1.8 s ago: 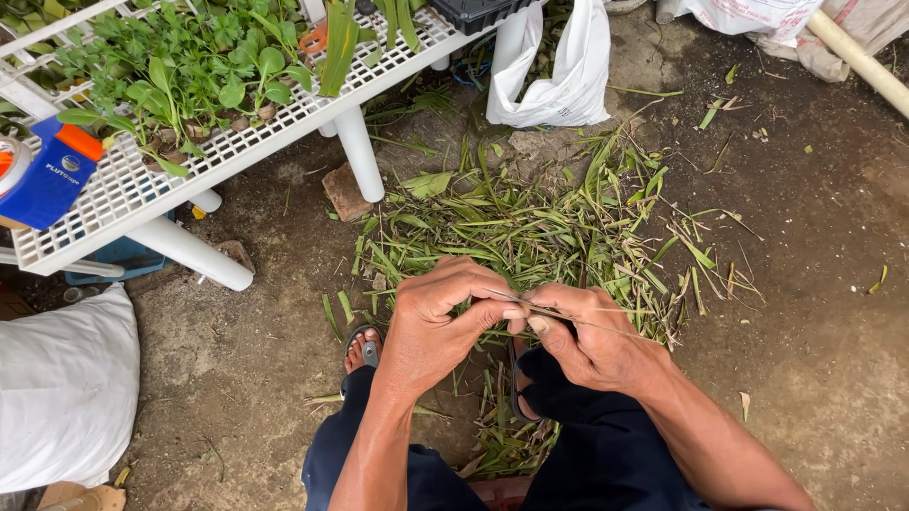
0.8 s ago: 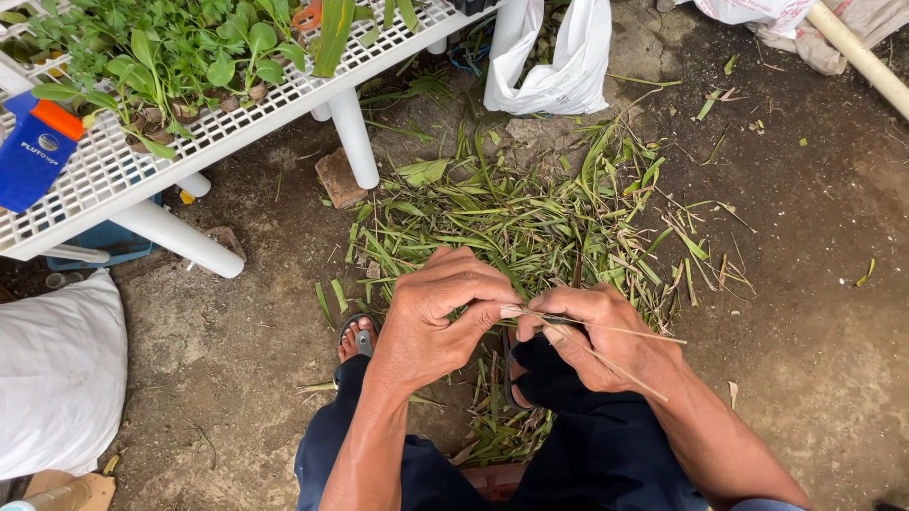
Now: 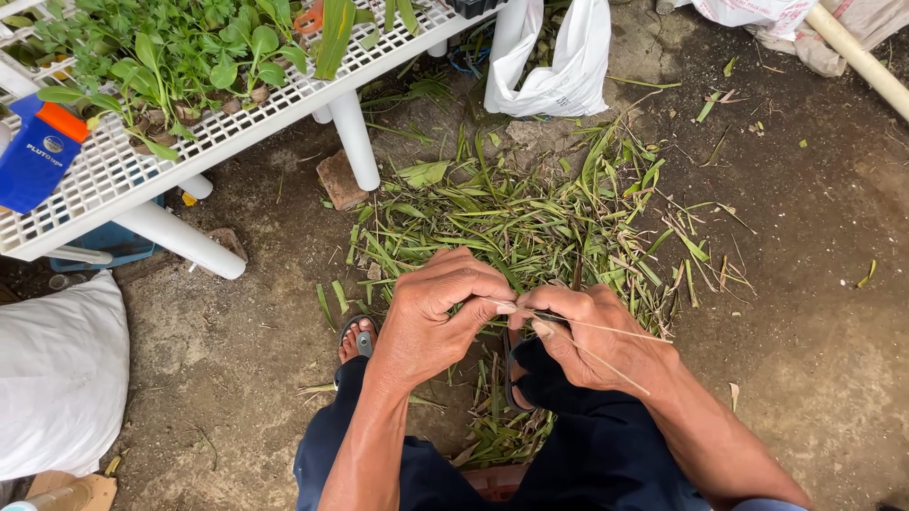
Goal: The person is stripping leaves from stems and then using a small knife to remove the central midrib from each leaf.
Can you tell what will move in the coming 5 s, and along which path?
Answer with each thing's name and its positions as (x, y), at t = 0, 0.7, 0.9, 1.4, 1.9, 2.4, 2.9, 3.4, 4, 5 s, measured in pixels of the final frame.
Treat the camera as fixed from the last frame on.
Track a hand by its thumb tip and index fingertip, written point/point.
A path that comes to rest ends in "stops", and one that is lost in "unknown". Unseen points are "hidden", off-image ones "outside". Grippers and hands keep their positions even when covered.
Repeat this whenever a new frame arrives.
long thin midrib stick: (561, 334) (577, 320) (583, 323) (610, 312) (612, 317) (597, 330) (620, 319) (623, 322) (626, 326) (623, 332)
left hand: (511, 297)/(516, 304) (525, 298)/(528, 306) (531, 299)/(532, 307) (515, 293)/(516, 295) (516, 294)/(519, 299) (513, 286)/(517, 293) (526, 292)/(527, 296) stops
right hand: (534, 320)/(521, 298) (536, 309)/(533, 291) (536, 310)/(535, 293) (548, 299)/(543, 299) (550, 305)/(550, 291) (540, 310)/(535, 285) (534, 306)/(524, 287) (533, 307)/(530, 287) (531, 304)/(523, 290) (530, 309)/(527, 299)

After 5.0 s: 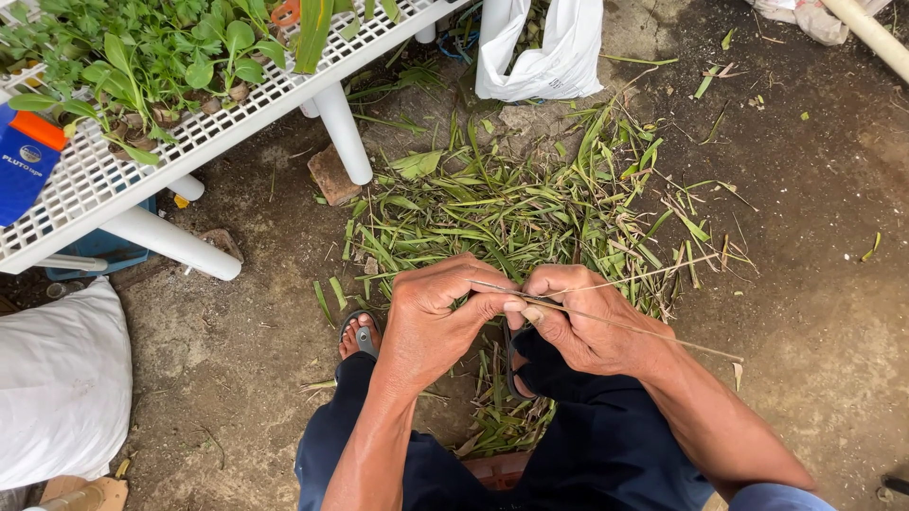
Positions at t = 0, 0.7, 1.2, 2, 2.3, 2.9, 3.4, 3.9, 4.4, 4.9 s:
small black-handled knife: (528, 297) (536, 290) (529, 291) (529, 288) (534, 281) (523, 281) (524, 285) (525, 283) (532, 277) (520, 272)
long thin midrib stick: (618, 324) (634, 316) (635, 322) (639, 321) (648, 309) (668, 308) (674, 320) (665, 313) (679, 308) (692, 293)
left hand: (517, 291)/(520, 295) (511, 289)/(513, 288) (514, 288)/(516, 292) (510, 287)/(513, 279) (503, 280)/(506, 277) (515, 280)/(515, 283) (516, 287)/(514, 285) (520, 284)/(517, 277) (505, 279)/(507, 277) (513, 277)/(515, 279)
right hand: (523, 303)/(520, 292) (535, 303)/(537, 299) (528, 301)/(527, 287) (528, 296)/(525, 286) (539, 290)/(537, 278) (527, 295)/(522, 285) (530, 295)/(524, 279) (529, 291)/(524, 273) (537, 290)/(529, 279) (523, 292)/(513, 273)

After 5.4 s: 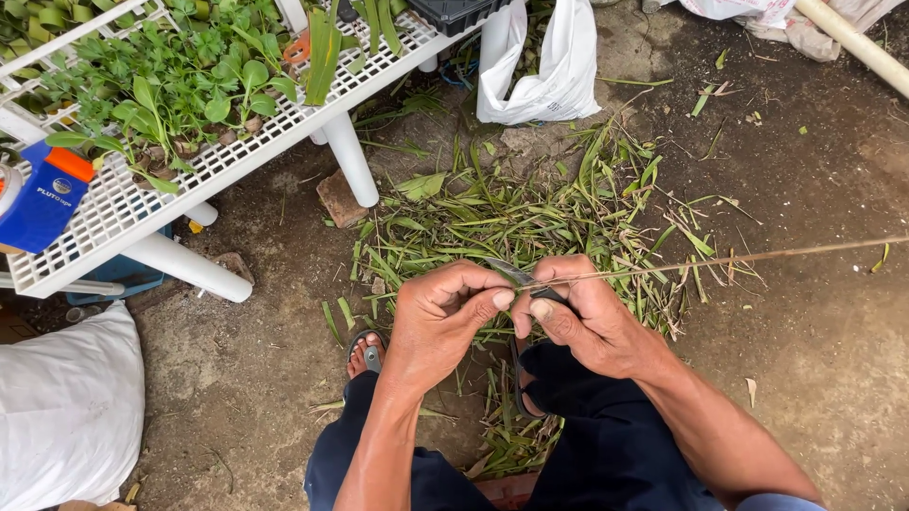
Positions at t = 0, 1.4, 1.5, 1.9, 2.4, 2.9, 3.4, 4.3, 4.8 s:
small black-handled knife: (528, 282) (515, 275) (515, 285) (517, 282) (512, 248) (514, 218) (527, 81) (481, 4) outside
long thin midrib stick: (703, 263) (712, 289) (690, 326) (556, 227) (421, 129) (362, 142) (338, 78) (314, 78) (350, 131)
left hand: (507, 291)/(510, 289) (520, 289)/(515, 287) (519, 289)/(514, 288) (509, 281)/(503, 285) (418, 243)/(424, 242) (384, 232)/(392, 226) (369, 207)/(375, 200) (338, 197)/(345, 193) (362, 201)/(372, 200)
right hand: (542, 301)/(531, 285) (524, 300)/(512, 279) (521, 300)/(512, 281) (525, 291)/(516, 275) (526, 264)/(508, 250) (526, 229)/(500, 226) (522, 68)/(490, 77) (439, 25)/(420, 33) (375, 33)/(367, 59)

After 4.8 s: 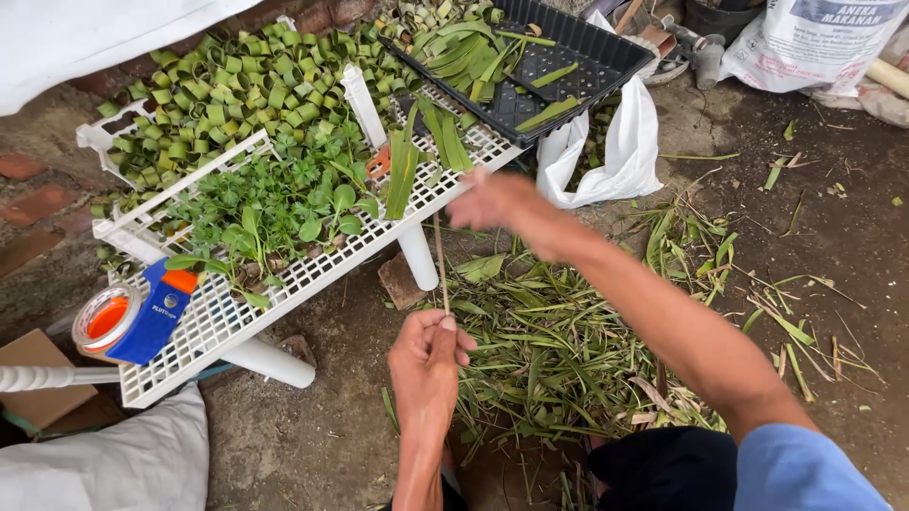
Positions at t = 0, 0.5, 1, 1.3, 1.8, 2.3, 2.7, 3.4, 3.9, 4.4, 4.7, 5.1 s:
long thin midrib stick: (440, 255) (506, 322) (571, 387) (558, 428) (609, 380) (573, 324) (546, 447) (572, 462) (593, 475) (593, 378) hidden hidden
bunch of green leaf strips: (401, 175) (401, 175) (404, 137) (408, 142) (397, 189) (478, 350) (460, 382) (449, 411) (473, 405) (549, 403) (584, 410) (587, 398)
left hand: (451, 324)/(460, 322) (445, 232)/(434, 227) (407, 188)/(390, 165) (401, 188)/(390, 161) (402, 194)/(394, 176) (460, 312)/(467, 294) (411, 343)/(447, 332) (377, 370)/(408, 361) (422, 368)/(466, 357) (553, 378)/(570, 366) (605, 398)/(612, 397) (600, 386)/(619, 375)
right hand: (471, 173)/(456, 185) (645, 322)/(627, 336) (619, 412)/(611, 407) (590, 441)/(597, 437) (656, 432)/(629, 404) (607, 356)/(586, 346) (543, 462)/(561, 451) (588, 458)/(607, 462) (567, 495)/(579, 494) (626, 392)/(593, 373) (616, 380)/(615, 364) (642, 375)/(631, 368)

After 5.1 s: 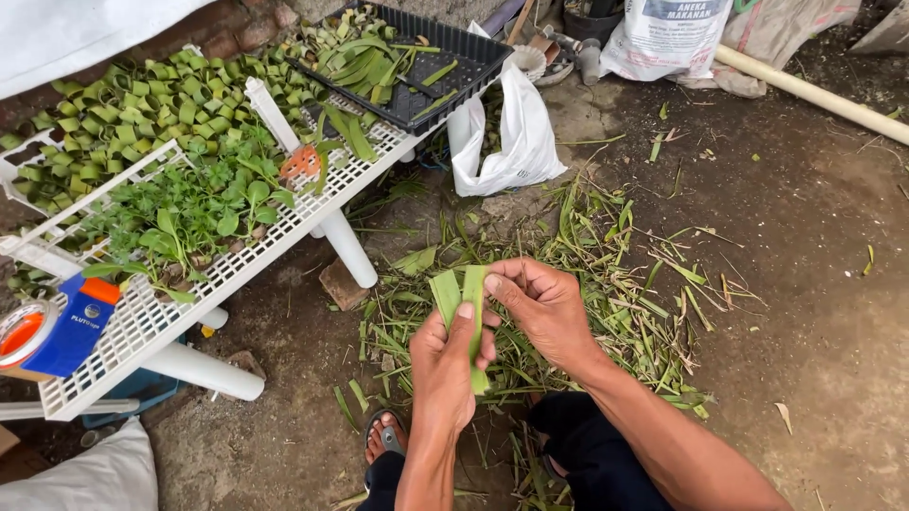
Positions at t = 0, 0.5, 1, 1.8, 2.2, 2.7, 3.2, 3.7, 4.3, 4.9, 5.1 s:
bunch of green leaf strips: (453, 312) (447, 318) (445, 325) (441, 317) (442, 331) (432, 332) (425, 336) (426, 328) (409, 321) (409, 336) (420, 338)
single green leaf strip: (474, 295) (467, 300) (470, 309) (470, 307) (477, 327) (484, 312) (469, 309) (474, 320) (455, 306) (448, 305) (456, 306)
left hand: (468, 305)/(487, 297) (478, 320)/(474, 296) (487, 325)/(476, 305) (470, 311)/(481, 304) (477, 320)/(489, 330) (467, 321)/(486, 338) (454, 329)/(436, 288) (459, 313)/(472, 302) (452, 314)/(455, 306) (444, 317)/(444, 302) (450, 320)/(448, 302)
right hand: (490, 283)/(483, 280) (486, 296)/(478, 275) (485, 304)/(473, 280) (498, 277)/(483, 261) (508, 272)/(495, 259) (493, 298)/(484, 284) (483, 310)/(479, 289) (481, 309)/(473, 297) (484, 300)/(461, 271) (486, 322)/(470, 303) (489, 324)/(471, 306)

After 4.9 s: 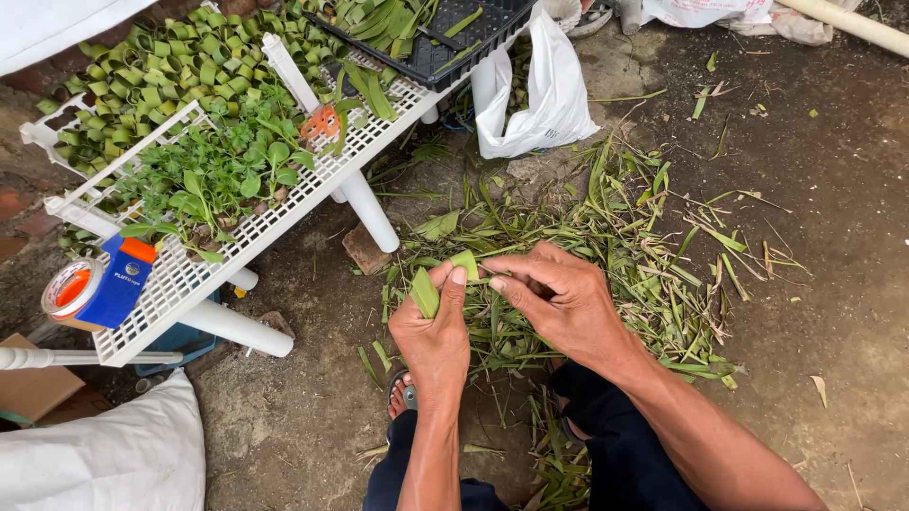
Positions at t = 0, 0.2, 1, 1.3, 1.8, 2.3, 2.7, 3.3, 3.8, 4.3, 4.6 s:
long thin midrib stick: (483, 270) (488, 277) (496, 263) (500, 258) hidden hidden hidden hidden (497, 299) (536, 319) (578, 346)
bunch of green leaf strips: (425, 295) (436, 297) (460, 307) (438, 301) (443, 297) (452, 304) (452, 304) (489, 290) (329, 275) (393, 235) (415, 262)
single green leaf strip: (464, 265) (472, 266) (473, 264) (468, 264) (495, 286) (507, 305) (503, 303) (482, 270) (359, 231) hidden hidden
left hand: (460, 277)/(461, 262) (467, 280)/(464, 262) (473, 286)/(472, 267) (465, 284)/(464, 264) (489, 302)/(494, 289) (498, 321)/(505, 309) (495, 318)/(504, 306) (466, 299)/(479, 278) (358, 241)/(360, 239) (378, 212)/(387, 201) (413, 244)/(418, 227)
right hand: (503, 282)/(486, 262) (505, 284)/(487, 266) (506, 291)/(481, 276) (496, 281)/(476, 272) (518, 284)/(501, 277) (523, 304)/(515, 302) (516, 306)/(508, 301) (503, 281)/(486, 273) (483, 236)/(473, 234) (504, 217)/(490, 208) (522, 232)/(503, 228)

